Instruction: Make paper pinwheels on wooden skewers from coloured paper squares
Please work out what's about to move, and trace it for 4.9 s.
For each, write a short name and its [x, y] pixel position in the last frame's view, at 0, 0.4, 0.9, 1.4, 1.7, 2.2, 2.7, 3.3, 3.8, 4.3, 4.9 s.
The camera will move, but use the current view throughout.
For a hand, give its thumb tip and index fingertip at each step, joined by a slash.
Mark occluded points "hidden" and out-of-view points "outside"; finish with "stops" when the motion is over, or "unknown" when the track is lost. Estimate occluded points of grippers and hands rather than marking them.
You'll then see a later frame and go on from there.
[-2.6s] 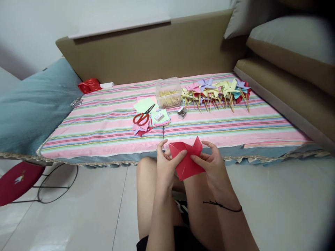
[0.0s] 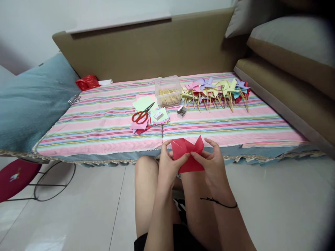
left hand: [190, 152]/[174, 142] [188, 152]/[175, 142] [180, 151]/[171, 143] [189, 155]/[180, 147] [191, 155]/[178, 147] [189, 155]/[176, 147] [189, 155]/[175, 147] [186, 150]/[170, 145] [188, 152]/[173, 143] stops

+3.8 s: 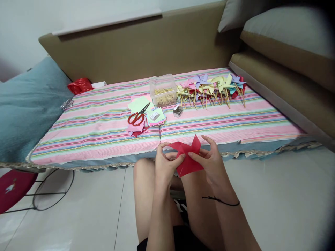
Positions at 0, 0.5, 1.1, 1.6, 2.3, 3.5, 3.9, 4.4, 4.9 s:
red paper pinwheel head: [187, 154] [187, 155] [186, 157] [175, 147] [181, 147] [184, 145] [183, 145] [184, 145] [188, 144]
left hand: [186, 154]/[170, 145] [186, 154]/[170, 146] [185, 156]/[169, 147] [173, 146]/[158, 146] [180, 149]/[163, 147] [183, 148]/[167, 145] [183, 148]/[165, 147] [182, 147]/[166, 148] [181, 148]/[169, 143]
right hand: [190, 151]/[201, 137] [190, 152]/[202, 137] [189, 155]/[200, 137] [194, 159]/[188, 154] [184, 150]/[188, 151] [186, 148]/[192, 151] [186, 148]/[192, 150] [187, 146]/[203, 137] [189, 145]/[200, 132]

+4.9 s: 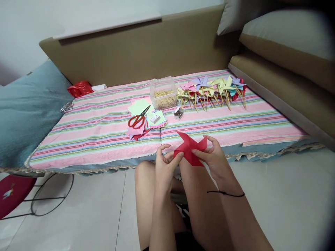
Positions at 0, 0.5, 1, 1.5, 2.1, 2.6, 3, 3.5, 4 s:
red paper pinwheel head: [190, 149] [184, 151] [165, 136] [165, 135] [164, 138] [166, 140] [165, 140] [170, 141] [176, 143]
small metal thumbtack: hidden hidden hidden hidden hidden [189, 122] [191, 120] [193, 138] [182, 147]
left hand: [183, 153]/[170, 147] [182, 150]/[169, 143] [164, 134]/[152, 136] [163, 132]/[153, 135] [162, 135]/[152, 137] [164, 138]/[152, 140] [164, 138]/[151, 141] [168, 142]/[153, 144] [175, 146]/[157, 143]
right hand: [192, 149]/[203, 136] [185, 151]/[190, 134] [181, 113]/[181, 116] [177, 114]/[178, 118] [179, 110]/[179, 113] [191, 121]/[190, 122] [191, 120]/[191, 122] [193, 136]/[194, 136] [185, 148]/[183, 147]

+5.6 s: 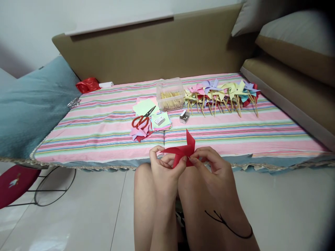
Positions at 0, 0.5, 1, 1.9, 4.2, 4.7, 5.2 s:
red paper pinwheel head: [184, 151] [186, 151] [189, 157] [190, 156] [153, 139] [161, 154] [169, 182]
wooden skewer: hidden hidden hidden hidden [166, 84] [183, 138] [218, 167]
left hand: [185, 156]/[164, 150] [186, 156]/[165, 150] [187, 158]/[166, 150] [189, 158]/[168, 149] [149, 135]/[142, 138] [157, 148]/[155, 145] [165, 178]/[159, 156]
right hand: [193, 157]/[192, 160] [192, 157]/[196, 150] [192, 159]/[207, 137] [195, 158]/[210, 136] [165, 82]/[161, 84] [186, 138]/[183, 144] [231, 170]/[224, 166]

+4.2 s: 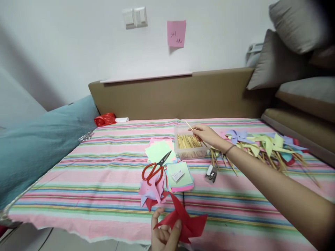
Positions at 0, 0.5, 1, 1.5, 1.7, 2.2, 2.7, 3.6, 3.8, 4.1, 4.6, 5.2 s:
red paper pinwheel head: [181, 221] outside hidden hidden hidden hidden hidden hidden hidden hidden hidden hidden
wooden skewer: [195, 133] outside hidden hidden hidden hidden hidden hidden hidden hidden hidden hidden
left hand: [177, 217]/[162, 209] outside unknown

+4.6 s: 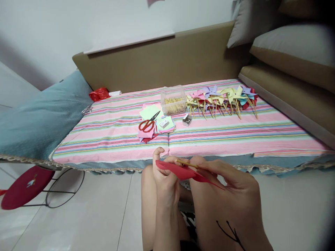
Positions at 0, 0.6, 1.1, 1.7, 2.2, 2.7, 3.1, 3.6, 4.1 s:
red paper pinwheel head: [184, 172] [184, 171] [184, 171] [178, 183] [177, 183] [175, 143] [182, 136] [185, 133] [190, 128]
wooden skewer: [195, 167] [195, 166] [194, 166] [193, 174] [192, 174] [192, 158] [192, 151] [190, 152] [193, 143]
small metal thumbtack: hidden hidden hidden hidden hidden hidden [182, 136] [185, 133] [189, 128]
left hand: [183, 169]/[163, 152] [184, 166]/[164, 152] [183, 165]/[162, 154] [167, 168]/[161, 152] [164, 168]/[159, 152] [174, 143]/[159, 140] [174, 140]/[168, 140] [188, 140]/[181, 141] [191, 137]/[190, 141]
right hand: [200, 169]/[197, 168] [200, 168]/[195, 167] [200, 168]/[193, 168] [202, 173]/[193, 175] [197, 177]/[193, 171] unknown

